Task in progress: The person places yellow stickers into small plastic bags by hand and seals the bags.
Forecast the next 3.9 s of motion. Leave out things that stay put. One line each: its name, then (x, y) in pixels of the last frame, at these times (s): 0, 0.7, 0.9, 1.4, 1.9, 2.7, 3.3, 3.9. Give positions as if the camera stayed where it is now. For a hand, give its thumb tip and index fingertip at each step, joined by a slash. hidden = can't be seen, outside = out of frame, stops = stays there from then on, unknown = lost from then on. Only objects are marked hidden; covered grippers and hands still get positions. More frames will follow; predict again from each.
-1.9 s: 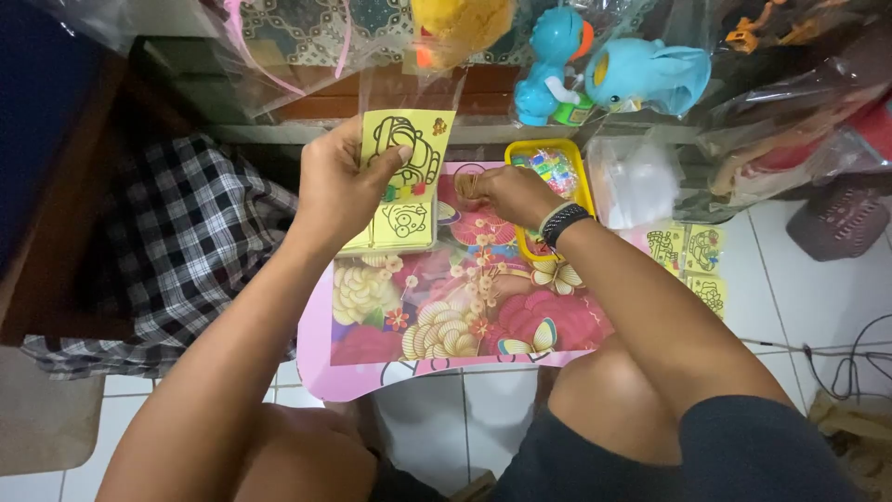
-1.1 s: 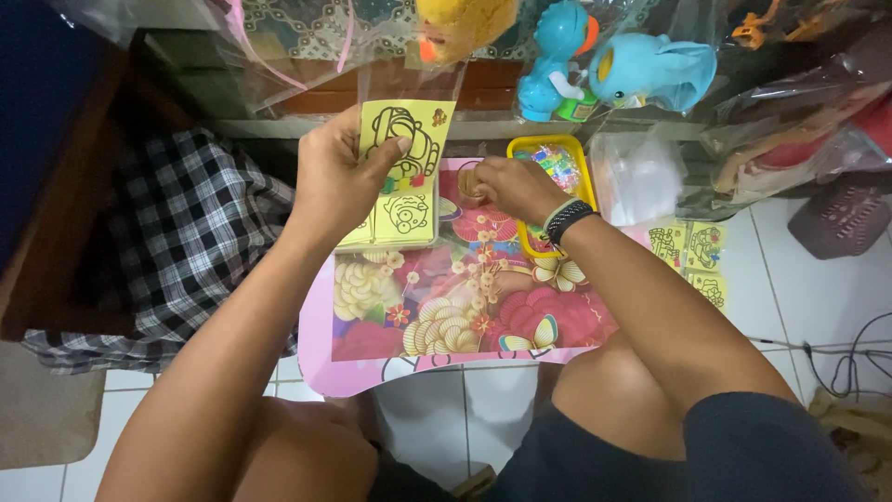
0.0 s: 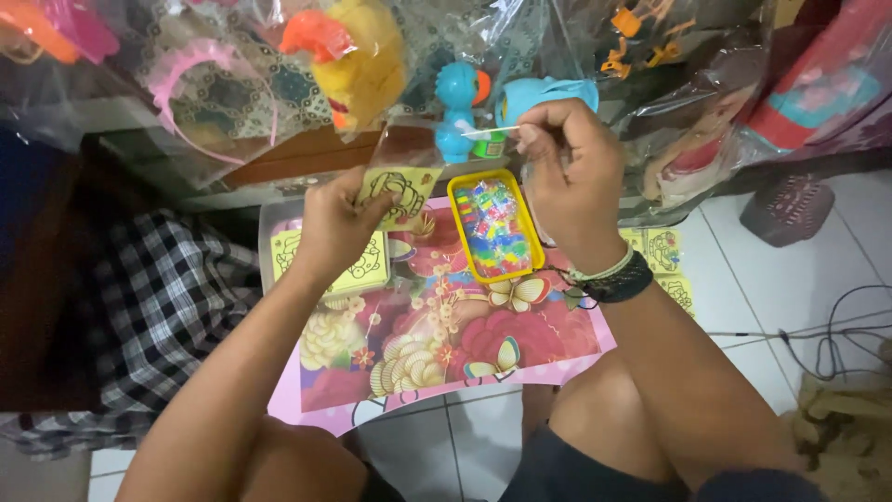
clear bag with yellow car sticker: (400, 190) (415, 214) (409, 217) (399, 214) (407, 219) (418, 205) (403, 203) (406, 211)
wooden toothpick: (491, 131) (444, 200) hidden hidden hidden hidden hidden hidden
left hand: (404, 201)/(386, 198) (414, 226)/(390, 223) (415, 232)/(393, 223) (407, 223)/(400, 214) (407, 205)/(409, 197) (383, 184)/(357, 122) (387, 194)/(387, 164) (389, 205)/(387, 178)
right hand: (527, 119)/(520, 127) (445, 189)/(449, 191) (434, 196)/(436, 200) (441, 184)/(445, 178) (441, 188)/(437, 169) (458, 153)/(452, 156) (452, 173)/(458, 112) (441, 189)/(439, 180)

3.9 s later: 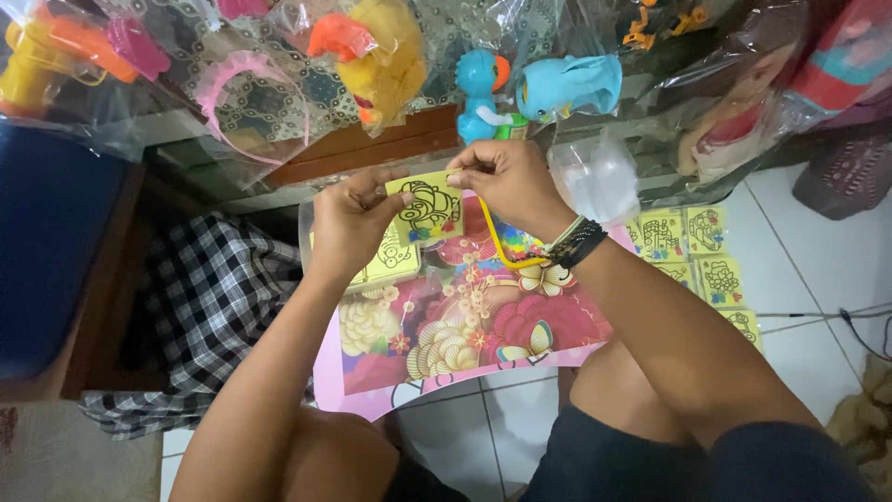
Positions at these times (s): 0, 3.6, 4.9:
clear bag with yellow car sticker: (428, 206) (726, 266) hidden
left hand: (406, 201)/(403, 175) (327, 251)/(315, 259) (374, 265)/(374, 255)
right hand: (456, 183)/(454, 174) (714, 295)/(715, 289) (591, 176)/(586, 180)

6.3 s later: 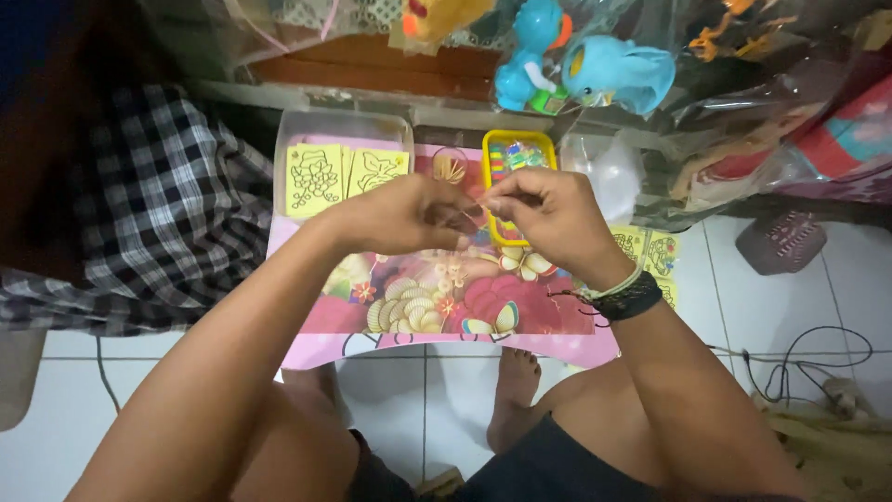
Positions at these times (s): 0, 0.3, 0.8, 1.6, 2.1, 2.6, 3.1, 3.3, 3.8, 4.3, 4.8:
yellow flower sticker: (314, 179) (314, 179) (314, 179) (314, 179) (314, 179) (314, 179) (316, 187) (322, 172) (589, 40) (546, 97) (538, 103)
small clear zip bag: (477, 212) (470, 184) (472, 171) (461, 167) (409, 134) (281, 104) (283, 97) (291, 94) (427, 116) (484, 182) (487, 195)
left hand: (455, 246)/(472, 222) (455, 220)/(466, 212) (468, 218)/(477, 203) (466, 194)/(448, 187) (389, 161)/(398, 149) (262, 134)/(257, 120) (269, 130)/(263, 112) (274, 126)/(268, 111) (404, 152)/(405, 140) (479, 184)/(489, 159) (470, 195)/(470, 195)
right hand: (494, 204)/(490, 197) (504, 172)/(499, 162) (499, 176)/(492, 172) (466, 195)/(485, 136) (449, 144)/(440, 131) (344, 196)/(351, 145) (346, 167)/(340, 152) (365, 153)/(366, 147) (637, 78)/(649, 71) (599, 110)/(598, 112) (577, 125)/(579, 126)

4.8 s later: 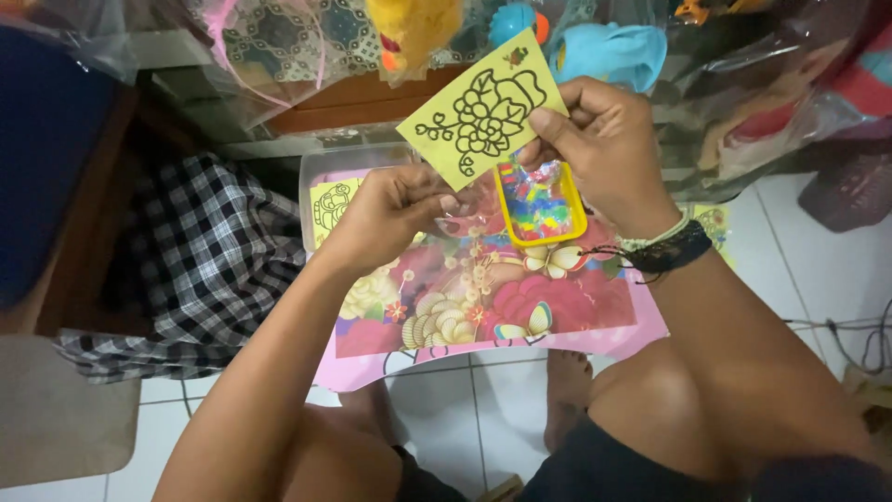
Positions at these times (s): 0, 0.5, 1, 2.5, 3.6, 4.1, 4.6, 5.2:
yellow flower sticker: (482, 110) (506, 107) (515, 109) (452, 223) (421, 201) (414, 200) (444, 210) (454, 216)
small clear zip bag: (467, 202) (466, 198) (463, 197) (448, 212) (421, 174) (423, 172) (450, 190) (458, 202)
small packet of colorful pieces: hidden hidden hidden hidden (536, 198) (549, 182) (515, 142) (507, 177)
left hand: (451, 204)/(451, 205) (459, 195)/(468, 198) (449, 177)/(461, 176) (449, 210)/(453, 189) (413, 207)/(409, 193) (417, 202)/(406, 189) (430, 216)/(418, 203) (440, 226)/(438, 207)
right hand: (538, 121)/(540, 121) (550, 117)/(548, 117) (556, 116)/(558, 117) (476, 198)/(476, 187) (544, 225)/(543, 195) (561, 189)/(558, 182) (513, 140)/(500, 132) (505, 188)/(483, 167)

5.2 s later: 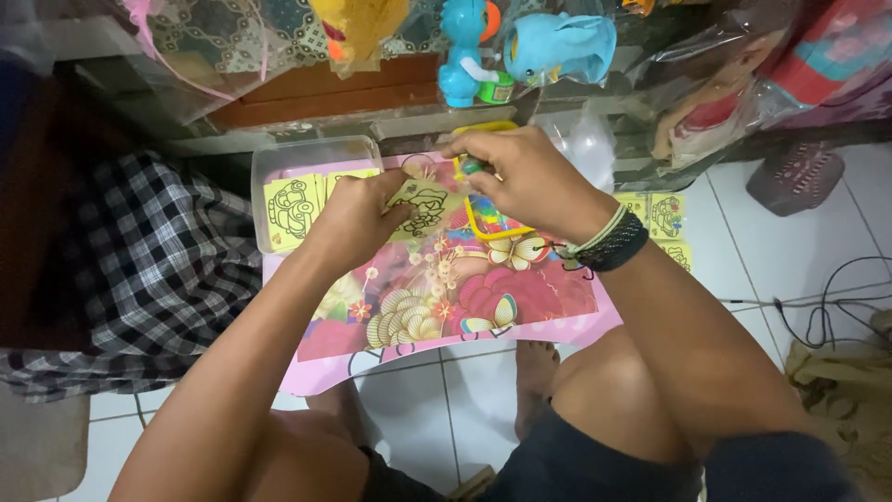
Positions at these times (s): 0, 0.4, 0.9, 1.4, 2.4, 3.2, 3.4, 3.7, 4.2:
yellow flower sticker: (420, 206) (421, 212) (413, 195) (342, 160) (329, 148) (386, 158) (408, 172) (411, 180) (411, 184)
small clear zip bag: (424, 192) (425, 197) (416, 178) (343, 138) (333, 123) (395, 134) (420, 149) (421, 160) (419, 166)
small packet of colorful pieces: (471, 166) (454, 171) (418, 225) (353, 185) (325, 187) hidden hidden hidden hidden
wooden toothpick: hidden hidden hidden hidden hidden (483, 105) (479, 110) (461, 144) (441, 169)
left hand: (406, 218)/(404, 199) (413, 221)/(397, 211) (400, 201)/(386, 197) (329, 165)/(317, 149) (308, 163)/(304, 135) (368, 171)/(356, 152) (386, 183)/(384, 156) (394, 187)/(381, 177) (397, 195)/(392, 176)
right hand: (470, 177)/(447, 156) (449, 176)/(440, 164) (461, 148)/(454, 146) (438, 176)/(430, 173) (415, 166)/(416, 168) (514, 105)/(513, 96) (510, 113)/(503, 102) (485, 136)/(484, 135) (457, 158)/(456, 155)

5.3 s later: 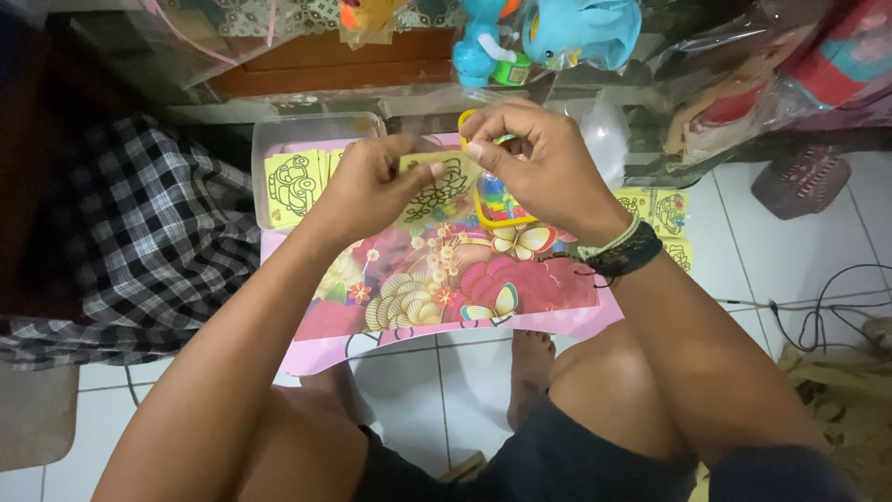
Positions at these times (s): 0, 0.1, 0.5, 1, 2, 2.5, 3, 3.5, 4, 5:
yellow flower sticker: (436, 187) (435, 178) (440, 176) (432, 174) (442, 189) (452, 176) (434, 171) (436, 182) (446, 160) (729, 275)
small clear zip bag: (439, 172) (438, 159) (436, 152) (426, 146) (441, 167) (453, 142) (430, 145) (436, 176) (446, 160) (729, 275)
small packet of colorful pieces: (449, 211) (449, 204) (457, 203) (454, 201) (464, 215) (467, 207) (450, 197) (453, 204) (468, 189) (726, 297)
wooden toothpick: hidden hidden (487, 149) hidden hidden hidden (455, 105) hidden hidden hidden
left hand: (437, 172)/(436, 171) (433, 159)/(437, 162) (427, 150)/(438, 150) (420, 143)/(432, 145) (422, 138)/(435, 140) (419, 152)/(413, 110) (414, 150)/(419, 115) (419, 172)/(413, 149) (414, 145)/(410, 127) unknown
right hand: (476, 151)/(480, 151) (476, 149)/(488, 92) (493, 116)/(479, 107) (473, 129)/(480, 102) (473, 140)/(481, 144) (496, 106)/(498, 126) (469, 147)/(471, 96) (483, 153)/(477, 142) (485, 144)/(489, 119) (761, 282)/(766, 281)

